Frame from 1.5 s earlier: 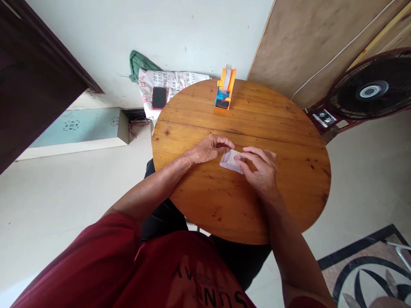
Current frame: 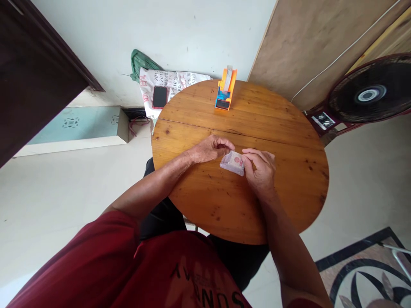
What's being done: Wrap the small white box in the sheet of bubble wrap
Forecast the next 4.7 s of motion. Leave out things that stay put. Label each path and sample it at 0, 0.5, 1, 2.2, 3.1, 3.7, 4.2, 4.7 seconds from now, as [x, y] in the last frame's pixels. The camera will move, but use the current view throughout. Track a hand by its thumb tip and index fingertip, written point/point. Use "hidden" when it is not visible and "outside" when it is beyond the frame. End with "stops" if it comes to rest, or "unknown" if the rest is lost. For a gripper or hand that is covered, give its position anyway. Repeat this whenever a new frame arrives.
small white box with red logo: [236, 162] [235, 161] [236, 164] [222, 186] [229, 178] [229, 167] [227, 167] [233, 163]
sheet of bubble wrap: [232, 163] [232, 163] [234, 165] [233, 173] [236, 166] [239, 155] [239, 154] [237, 151]
left hand: [230, 152]/[235, 153] [231, 153]/[235, 154] [237, 160]/[236, 150] [243, 164]/[236, 166] [240, 146]/[236, 150] [236, 141]/[229, 139] [225, 129]/[218, 134] [219, 125]/[213, 130]
right hand: [243, 156]/[240, 159] [238, 159]/[237, 158] [246, 157]/[242, 158] [275, 147]/[267, 147] [254, 152]/[250, 155] [261, 147]/[256, 148] [267, 146]/[263, 151] [278, 145]/[281, 142]

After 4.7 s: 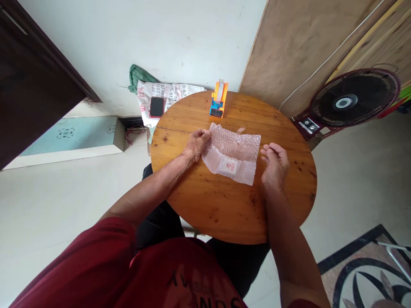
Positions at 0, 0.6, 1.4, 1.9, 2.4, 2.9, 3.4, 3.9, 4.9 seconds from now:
small white box with red logo: [229, 166] [229, 166] [229, 166] [227, 166] [245, 159] [254, 158] [273, 164] stops
sheet of bubble wrap: [232, 155] [229, 153] [228, 164] [224, 168] stops
left hand: [214, 132]/[208, 137] [211, 134]/[209, 132] [224, 165]/[224, 150] [216, 186]/[225, 149] [217, 189]/[224, 159] [240, 189]/[245, 166] [241, 192]/[245, 168] [242, 192]/[245, 167] [228, 160]/[224, 148]
right hand: [268, 149]/[270, 146] [235, 169]/[236, 157] [235, 178]/[238, 181] [231, 178]/[233, 155] [244, 166]/[247, 158] [255, 164]/[258, 156] [277, 165]/[281, 156] [243, 155]/[238, 145] [243, 155]/[242, 145]

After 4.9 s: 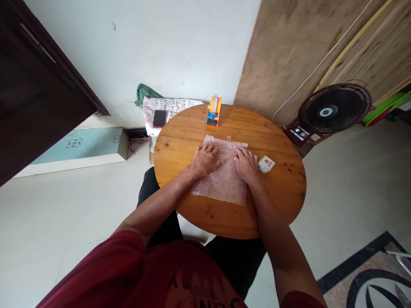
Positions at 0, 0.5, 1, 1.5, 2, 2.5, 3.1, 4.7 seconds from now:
small white box with red logo: [266, 164] [266, 164] [266, 164] [266, 164] [266, 164] [266, 164] [266, 164] [222, 163]
left hand: [223, 162]/[219, 151] [222, 161]/[216, 148] [219, 157]/[214, 147] [219, 158]/[216, 147] [224, 173]/[223, 154] [225, 173]/[223, 153] [225, 172]/[224, 155] [209, 151]/[215, 146]
right hand: [236, 158]/[235, 149] [236, 157]/[238, 149] [236, 157]/[239, 149] [236, 157]/[239, 149] [236, 157]/[240, 149] [227, 163]/[227, 152] [229, 163]/[231, 152] [219, 169]/[216, 154]

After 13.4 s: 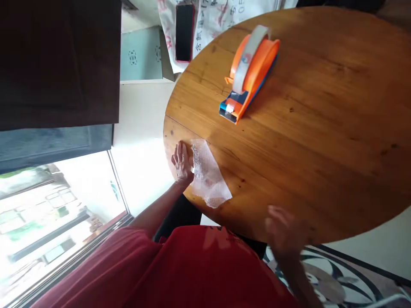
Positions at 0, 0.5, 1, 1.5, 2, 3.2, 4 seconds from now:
sheet of bubble wrap: [209, 174] [209, 169] [218, 159] [219, 168] [224, 162] [219, 167] [218, 167]
left hand: [191, 155]/[184, 144] [195, 156]/[189, 143] [194, 155]/[187, 140] [191, 157]/[184, 142] [190, 164]/[185, 151] [200, 178]/[208, 167] [204, 172]/[211, 172]
right hand: [265, 215]/[266, 205] [203, 194]/[200, 191] [218, 177]/[218, 161] [213, 186]/[212, 172] [211, 179]/[217, 168] [209, 185]/[217, 171] [212, 183]/[215, 173]

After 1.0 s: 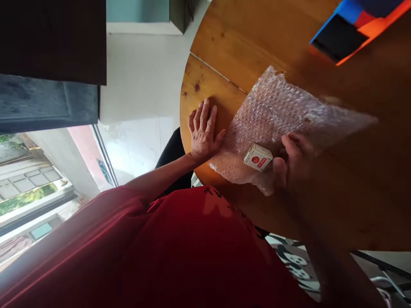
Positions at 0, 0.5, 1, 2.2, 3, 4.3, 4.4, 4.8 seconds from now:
small white box with red logo: [258, 157] [258, 154] [265, 147] [268, 157] [256, 158] [248, 167] stops
sheet of bubble wrap: [276, 133] [274, 145] [275, 138] [264, 145] [261, 145] [258, 144] [259, 145] [249, 162]
left hand: [224, 130]/[216, 108] [221, 132]/[215, 106] [222, 140]/[220, 119] [229, 163]/[252, 145] [245, 153]/[255, 154] [238, 156]/[254, 154] [238, 157]/[254, 153] [219, 185]/[228, 176]
right hand: [277, 161]/[284, 135] [259, 173]/[270, 151] [254, 164]/[267, 148] [258, 171]/[273, 151] [251, 169]/[261, 156] [248, 176]/[265, 162] [249, 184]/[263, 174] [253, 178]/[263, 161]

